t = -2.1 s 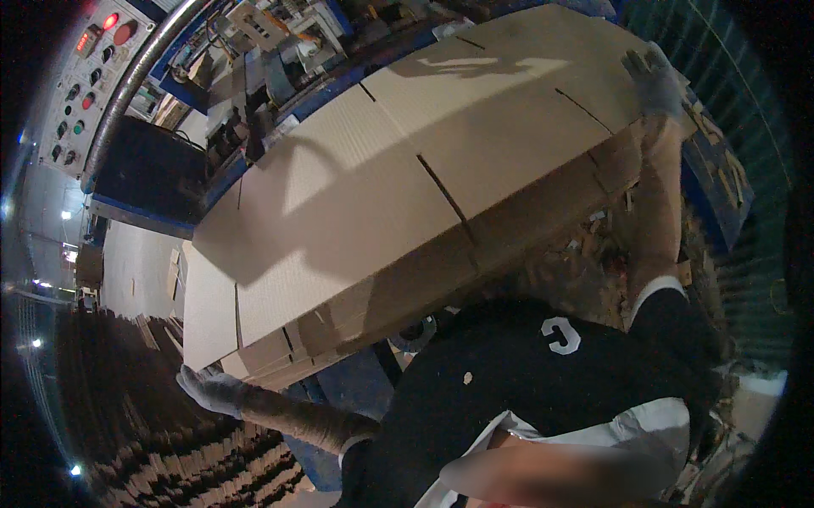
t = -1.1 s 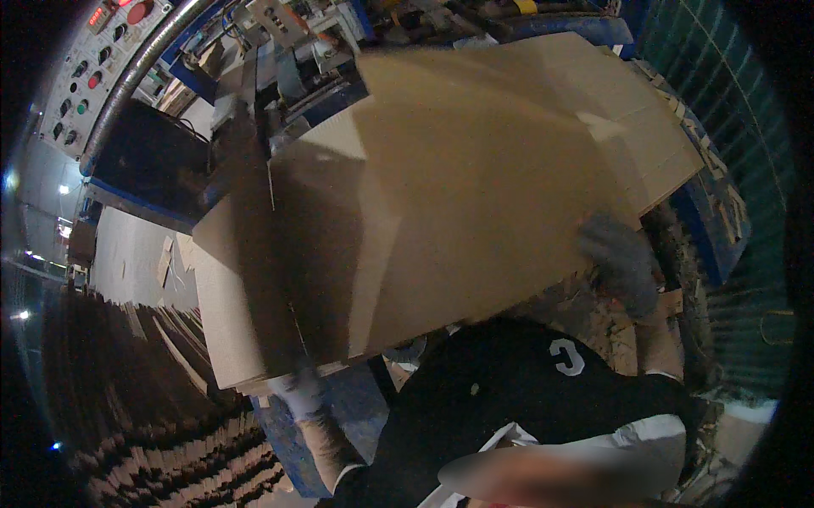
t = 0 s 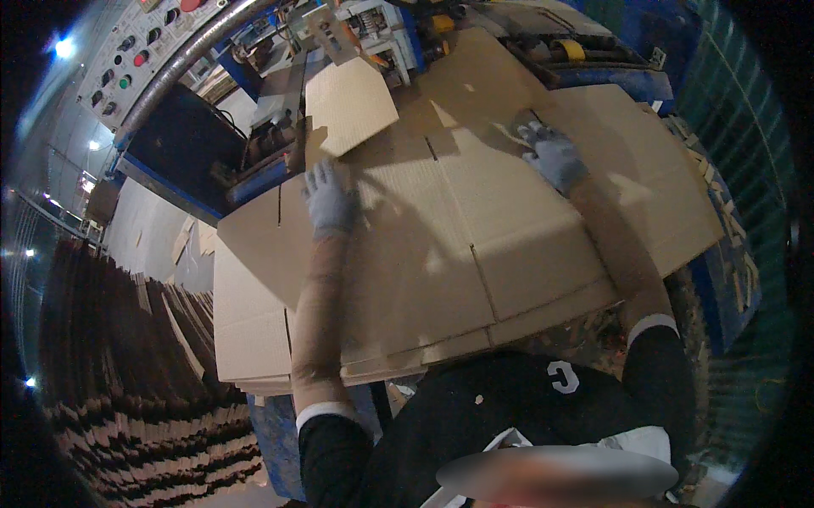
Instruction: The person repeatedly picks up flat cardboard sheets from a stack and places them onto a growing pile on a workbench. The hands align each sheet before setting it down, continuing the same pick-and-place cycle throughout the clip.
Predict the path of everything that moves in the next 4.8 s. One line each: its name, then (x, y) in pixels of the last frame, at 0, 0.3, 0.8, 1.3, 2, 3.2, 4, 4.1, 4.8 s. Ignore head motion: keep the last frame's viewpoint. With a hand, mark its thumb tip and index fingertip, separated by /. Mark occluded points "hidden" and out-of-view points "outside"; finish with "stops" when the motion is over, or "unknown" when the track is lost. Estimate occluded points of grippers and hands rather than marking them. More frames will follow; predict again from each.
slotted brown cardboard sheet: (426, 95) (436, 59) hidden hidden hidden hidden hidden hidden hidden
slotted brown cardboard sheet: (452, 216) (448, 219) (443, 208) (460, 233) (462, 224) (422, 104) hidden hidden hidden
slotted brown cardboard sheet: hidden hidden hidden (256, 283) (256, 283) (256, 283) (499, 213) (494, 214) (471, 247)
left hand: (349, 190)/(321, 163) (251, 344)/(234, 365) (214, 364)/(210, 361) (320, 355)/(306, 330) (374, 331)/(384, 302) (293, 284)/(264, 281) (201, 357)/(198, 340) (199, 358)/(193, 339) (359, 353)/(362, 324)
right hand: (529, 156)/(528, 133) (660, 233)/(675, 220) (683, 212)/(690, 201) (640, 290)/(647, 276) (576, 297)/(563, 278) (507, 184)/(522, 173) (640, 226)/(671, 224) (660, 210)/(684, 207) (570, 324)/(557, 310)

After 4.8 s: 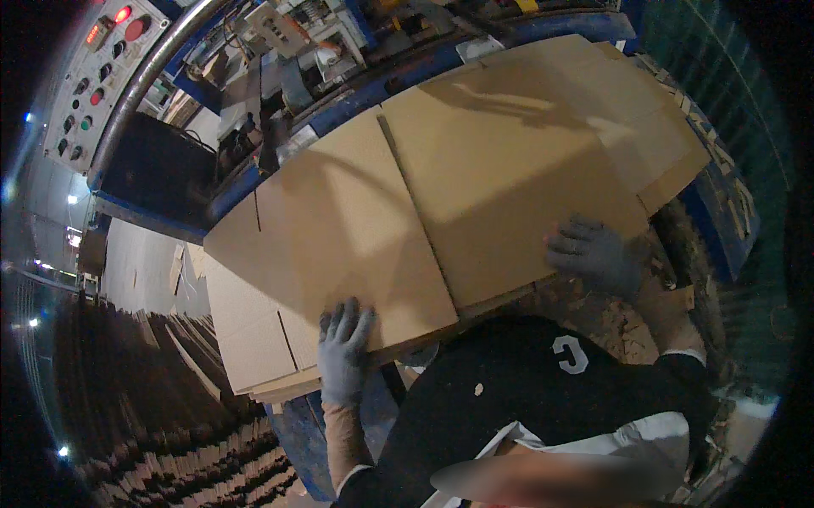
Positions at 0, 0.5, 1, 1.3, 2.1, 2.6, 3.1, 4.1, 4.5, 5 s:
slotted brown cardboard sheet: (452, 203) (422, 147) (392, 99) (375, 58) hidden hidden hidden hidden hidden hidden
slotted brown cardboard sheet: (248, 273) (248, 273) (248, 273) (248, 273) (419, 169) (435, 206) (420, 141) hidden hidden hidden
slotted brown cardboard sheet: hidden hidden hidden hidden (483, 283) (483, 283) (483, 283) (483, 283) (386, 223) (361, 178)
left hand: (364, 339)/(361, 309) (339, 290)/(341, 257) (333, 197)/(315, 168) (308, 207)/(267, 193) (225, 367)/(223, 355) (363, 338)/(355, 304) (341, 263)/(344, 230) (322, 348)/(290, 367) (327, 320)/(293, 346) (326, 315)/(292, 338)
right hand: (573, 271)/(556, 258) (555, 192)/(536, 183) (499, 130)/(487, 111) (511, 124)/(507, 104) (660, 135)/(661, 127) (580, 262)/(565, 247) (550, 175)/(542, 152) (482, 115)/(481, 95) (436, 82)/(434, 74) (486, 15)/(476, 10)

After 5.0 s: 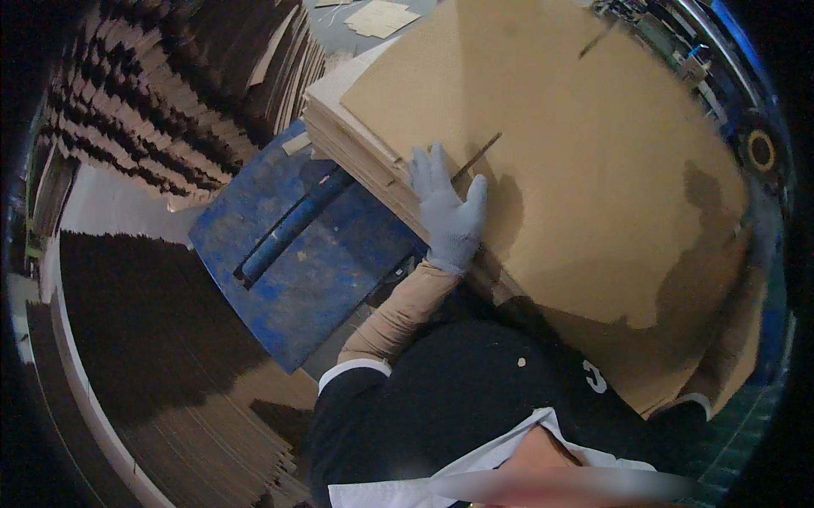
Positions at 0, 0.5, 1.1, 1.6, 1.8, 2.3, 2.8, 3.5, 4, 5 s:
slotted brown cardboard sheet: (579, 171) (582, 237) (608, 281) (584, 260) (598, 237) (627, 170) (666, 144) hidden hidden hidden
slotted brown cardboard sheet: (331, 91) (331, 91) (331, 91) (331, 91) (331, 91) (331, 91) (596, 238) (636, 248) (611, 266) (662, 166)
left hand: (480, 180)/(436, 147) (285, 101)/(342, 68) (361, 123)/(365, 100) (467, 223)/(505, 219) (481, 196)/(521, 190) (565, 137)/(580, 110) (362, 103)/(332, 104) (327, 72)/(316, 72) (463, 205)/(491, 189) (497, 115)/(483, 76)
right hand: (715, 249)/(715, 239) (613, 400)/(624, 381) (650, 448)/(658, 440) (570, 383)/(585, 360) (591, 358)/(613, 337) (645, 270)/(656, 262) (622, 417)/(638, 413) (696, 415)/(705, 408) (567, 381)/(576, 360) (647, 323)/(663, 325)

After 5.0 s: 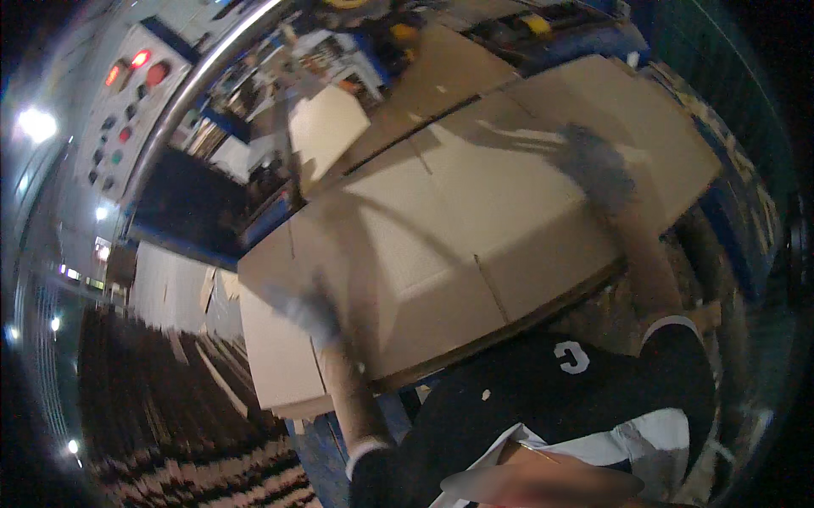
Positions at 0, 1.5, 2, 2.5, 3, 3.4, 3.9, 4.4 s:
slotted brown cardboard sheet: (452, 222) (429, 259) (445, 193) (409, 124) (373, 82) hidden hidden hidden
slotted brown cardboard sheet: hidden (456, 217) (456, 217) (456, 217) (456, 217) (456, 211) (438, 248) (445, 192)
left hand: (320, 275)/(283, 276) (317, 370)/(303, 359) (362, 318)/(361, 286) (343, 209)/(316, 187) (282, 364)/(258, 363) (257, 394)/(241, 392) (309, 388)/(288, 372) (379, 313)/(378, 283)
right hand: (566, 162)/(575, 137) (618, 280)/(616, 264) (560, 234)/(548, 202) (490, 141)/(496, 127) (650, 184)/(674, 178) (659, 160)/(678, 157) (636, 266)/(633, 241) (560, 242)/(550, 206)

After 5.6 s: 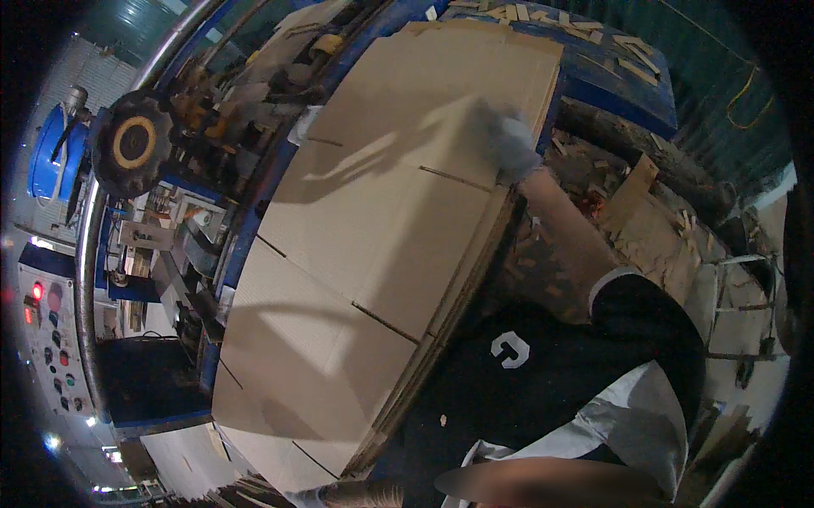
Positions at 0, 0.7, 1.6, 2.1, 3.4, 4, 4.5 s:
slotted brown cardboard sheet: (337, 267) (314, 292) (311, 251) (248, 207) hidden hidden hidden
slotted brown cardboard sheet: hidden hidden (381, 318) (381, 318) (329, 329) (297, 256) (243, 202)
left hand: (291, 453)/(283, 466) outside/(259, 507) (324, 380)/(305, 358) (252, 320)/(219, 315) (327, 472)/(308, 468) (307, 373)/(288, 349) (246, 348)/(215, 354)
right hand: (473, 122)/(482, 99) (499, 63)/(502, 54) (433, 220)/(400, 188) (355, 170)/(346, 148) (501, 249)/(473, 235) (423, 214)/(390, 187) (365, 151)/(360, 140)

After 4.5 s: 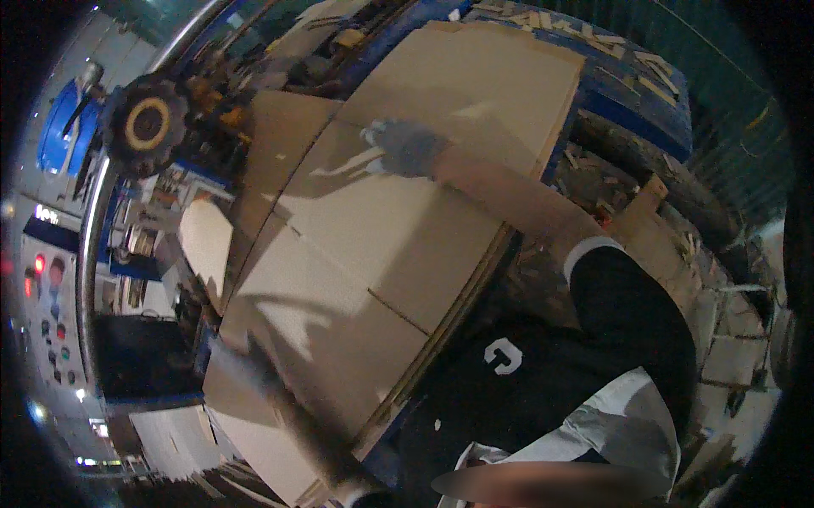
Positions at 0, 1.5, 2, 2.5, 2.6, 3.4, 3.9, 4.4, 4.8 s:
slotted brown cardboard sheet: (350, 260) (358, 312) (285, 265) (240, 197) (240, 197) hidden hidden hidden hidden
slotted brown cardboard sheet: hidden (349, 257) (349, 257) (349, 257) (349, 257) (351, 292) (357, 279) (282, 228) (241, 195)
left hand: (246, 337)/(214, 340) (356, 429)/(335, 410) (302, 366)/(284, 344) (244, 380)/(222, 381) (259, 436)/(244, 450) (273, 490)/(264, 480) (365, 399)/(350, 372) (272, 320)/(245, 306) (277, 362)/(237, 360)
right hand: (381, 150)/(377, 138) (516, 255)/(490, 257) (431, 206)/(402, 172) (433, 133)/(435, 103) (498, 109)/(514, 90) (565, 72)/(555, 56) (495, 261)/(466, 252) (373, 196)/(357, 166) (373, 168)/(375, 150)

